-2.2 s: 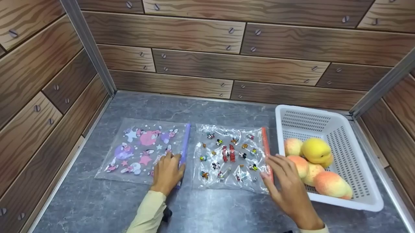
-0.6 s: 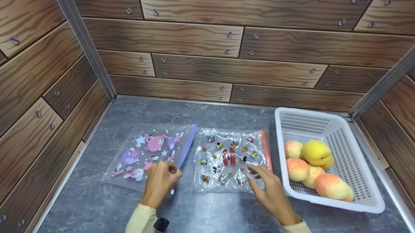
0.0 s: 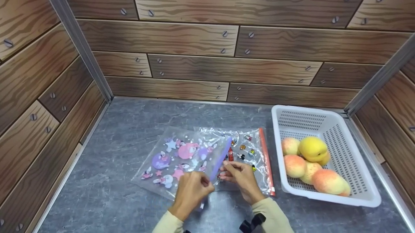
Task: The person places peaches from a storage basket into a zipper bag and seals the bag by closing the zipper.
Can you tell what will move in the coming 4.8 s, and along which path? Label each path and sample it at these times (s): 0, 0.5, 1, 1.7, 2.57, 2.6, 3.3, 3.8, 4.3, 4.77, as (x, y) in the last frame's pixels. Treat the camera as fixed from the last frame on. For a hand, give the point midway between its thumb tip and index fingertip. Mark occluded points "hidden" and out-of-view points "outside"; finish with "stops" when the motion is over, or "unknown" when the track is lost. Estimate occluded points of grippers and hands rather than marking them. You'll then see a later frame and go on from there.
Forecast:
clear bag with purple zipper: (182, 162) (186, 166) (186, 166) (187, 166) (187, 169) (187, 169) (187, 172) (187, 172) (197, 174) (202, 169)
left hand: (215, 185) (221, 190) (229, 173) (227, 167) (225, 167) (225, 167) (225, 169) (222, 169) (208, 166) (189, 164)
right hand: (229, 165) (229, 167) (229, 167) (229, 166) (228, 166) (228, 166) (227, 169) (230, 170) (235, 169) (243, 166)

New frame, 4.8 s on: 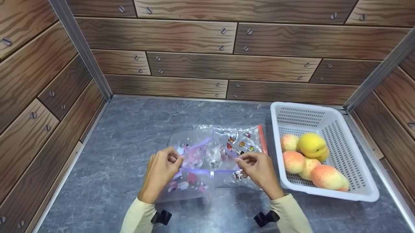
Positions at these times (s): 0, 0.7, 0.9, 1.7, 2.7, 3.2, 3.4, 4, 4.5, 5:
clear bag with purple zipper: (201, 166) (205, 165) (204, 165) (210, 169) (209, 171) (209, 172) (209, 170) (211, 169) (208, 169) (207, 169)
left hand: (188, 161) (182, 165) (181, 165) (201, 164) (190, 163) (192, 164) (195, 162) (208, 161) stops
right hand: (242, 162) (249, 164) (250, 164) (247, 163) (258, 164) (259, 166) (258, 165) (252, 164) (268, 155) (319, 154)

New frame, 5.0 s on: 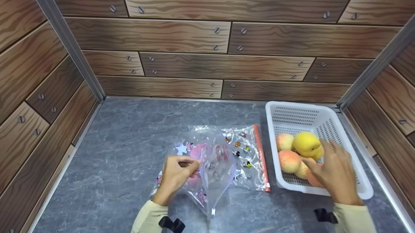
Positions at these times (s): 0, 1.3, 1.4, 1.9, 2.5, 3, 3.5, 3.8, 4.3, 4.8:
pink and pale yellow peach: (318, 177) (315, 159) (309, 155) (266, 149) (233, 156) (225, 160) (224, 161) (224, 161) (205, 172) (201, 172)
left hand: (206, 164) (208, 164) (208, 164) (209, 163) (209, 163) (209, 163) (209, 163) (209, 163) (211, 161) (209, 154)
right hand: (314, 153) (317, 157) (312, 154) (273, 148) (242, 157) (232, 163) (231, 163) (230, 164) (238, 154) (255, 150)

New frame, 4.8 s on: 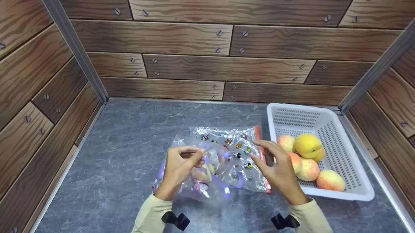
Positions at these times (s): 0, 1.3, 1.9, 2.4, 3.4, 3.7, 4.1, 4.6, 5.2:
clear bag with purple zipper: (202, 171) (204, 178) stops
yellow peach with red blush: (307, 146) (307, 146) (305, 144) (309, 138) (272, 140) (258, 147) (238, 162) (232, 168) (227, 172)
left hand: (211, 154) (205, 164) (205, 165) (206, 165) stops
right hand: (256, 151) (311, 143) (309, 147) (314, 142) (281, 143) (267, 151) (251, 165) (242, 170) (239, 171)

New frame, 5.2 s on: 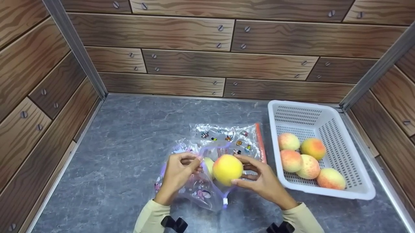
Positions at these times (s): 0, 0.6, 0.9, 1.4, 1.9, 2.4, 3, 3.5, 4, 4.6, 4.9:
clear bag with purple zipper: (203, 175) (195, 171) (196, 172) (195, 172) (200, 172) (210, 165) (210, 166) (195, 158) (198, 165) (203, 166) (192, 158)
pink and pale yellow peach: (206, 168) (206, 168) (207, 168) (206, 169) (205, 168) (198, 172) (189, 178) (171, 171) (175, 186) (179, 186) (176, 190)
yellow peach with red blush: (228, 170) (221, 187) (221, 188) (221, 188) (218, 185) (206, 175) (199, 178) (189, 164) (191, 162) (191, 153) (184, 158)
left hand: (208, 161) (210, 162) (210, 162) (210, 163) (208, 164) (207, 160) (209, 157) (178, 140) (187, 141) (194, 147) (179, 128)
right hand: (239, 169) (249, 162) (250, 167) (233, 171) (238, 159) (238, 141) (241, 159) (239, 150) (243, 150) (253, 151) (244, 146)

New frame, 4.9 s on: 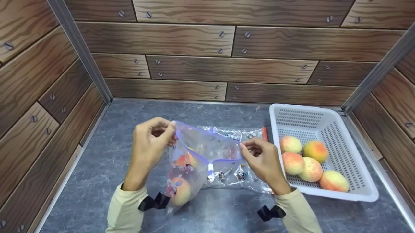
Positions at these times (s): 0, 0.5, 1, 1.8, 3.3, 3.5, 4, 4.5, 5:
clear bag with purple zipper: (195, 161) (199, 168) (208, 167) (209, 167) stops
pink and pale yellow peach: (179, 192) (184, 189) (188, 189) stops
pink and pale yellow peach: (292, 163) (292, 163) (292, 163) (292, 163) (292, 163) (292, 163) (293, 163) (293, 160) (292, 146)
left hand: (183, 131) (189, 144) (200, 148) (199, 157) (203, 161) stops
right hand: (245, 149) (248, 151) (254, 155) (252, 153) (299, 155) (298, 160) (295, 169) (298, 164) (297, 150)

